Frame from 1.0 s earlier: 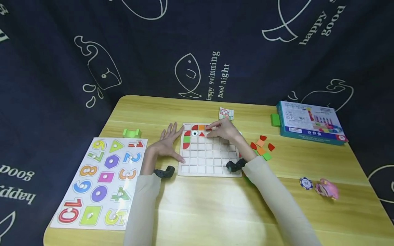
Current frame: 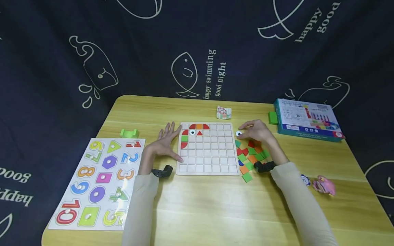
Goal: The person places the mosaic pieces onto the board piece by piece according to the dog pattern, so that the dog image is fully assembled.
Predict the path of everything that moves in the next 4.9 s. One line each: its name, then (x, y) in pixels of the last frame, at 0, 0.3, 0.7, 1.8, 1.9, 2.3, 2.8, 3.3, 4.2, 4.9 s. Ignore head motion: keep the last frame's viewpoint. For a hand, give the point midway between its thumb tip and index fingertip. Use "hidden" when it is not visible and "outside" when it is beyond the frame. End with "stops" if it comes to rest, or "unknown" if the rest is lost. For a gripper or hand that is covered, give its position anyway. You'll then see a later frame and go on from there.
white eye tile: (239, 133) (240, 133) (235, 129) (206, 132) stops
red quarter-circle tile: (251, 144) (251, 144) (251, 144) (251, 144) (251, 144) (251, 144) (251, 144) (252, 144) (244, 137) (222, 134)
right hand: (242, 134) (242, 135) (237, 131) (209, 132) (209, 132) (209, 132) (225, 128) (254, 143) (248, 139) (225, 135)

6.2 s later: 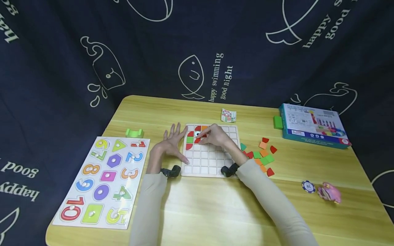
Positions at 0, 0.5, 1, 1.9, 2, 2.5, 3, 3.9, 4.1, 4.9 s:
red quarter-circle tile: (250, 155) (250, 155) (251, 151) (249, 146) (249, 147) (250, 145) (226, 142) (197, 146) stops
right hand: (201, 140) (248, 143) (255, 150) (253, 148) (253, 148) (255, 147) (231, 144) (202, 147) stops

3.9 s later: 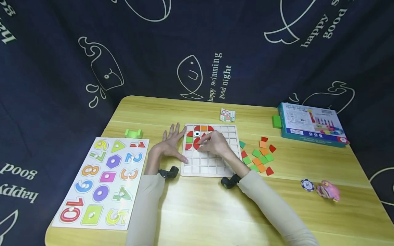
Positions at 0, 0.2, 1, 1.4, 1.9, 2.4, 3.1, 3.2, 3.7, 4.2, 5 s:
orange square tile: (263, 144) (263, 144) (263, 144) (263, 144) (263, 144) (257, 142) (252, 140) (246, 139) (209, 146) (206, 147) (204, 147)
right hand: (201, 147) (200, 148) (199, 147) (218, 143) (267, 143) (258, 143) (255, 141) (248, 140) (212, 147) (209, 148) (232, 141)

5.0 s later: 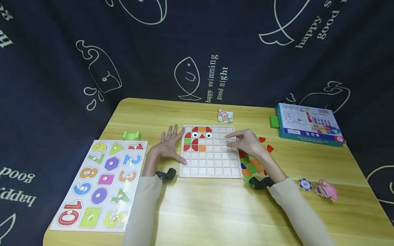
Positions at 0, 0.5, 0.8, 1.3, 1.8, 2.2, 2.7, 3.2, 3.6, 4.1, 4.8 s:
red quarter-circle tile: (262, 139) (262, 139) (262, 139) (255, 139) (256, 144) (253, 140) (253, 141) (235, 134) (215, 133) stops
right hand: (230, 142) (252, 144) (267, 139) (256, 142) (261, 145) (255, 141) (255, 142) (237, 135) (216, 134) (218, 135) (255, 147)

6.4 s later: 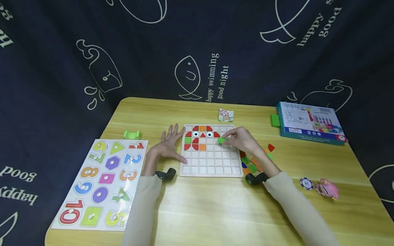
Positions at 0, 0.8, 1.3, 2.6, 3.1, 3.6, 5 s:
red quarter-circle tile: (243, 154) (243, 154) (243, 154) (245, 147) (248, 148) (249, 148) (209, 141)
right hand: (226, 142) (220, 141) (247, 146) (249, 148) (250, 150) (252, 150) (212, 141)

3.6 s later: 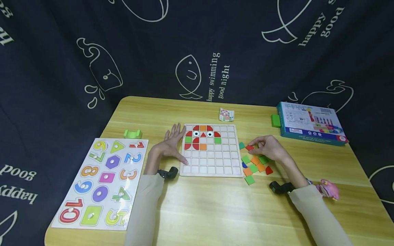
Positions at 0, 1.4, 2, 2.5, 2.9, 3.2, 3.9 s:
red quarter-circle tile: (249, 148) (210, 141) stops
right hand: (253, 150) (212, 141) (242, 141) (277, 148) (273, 147) stops

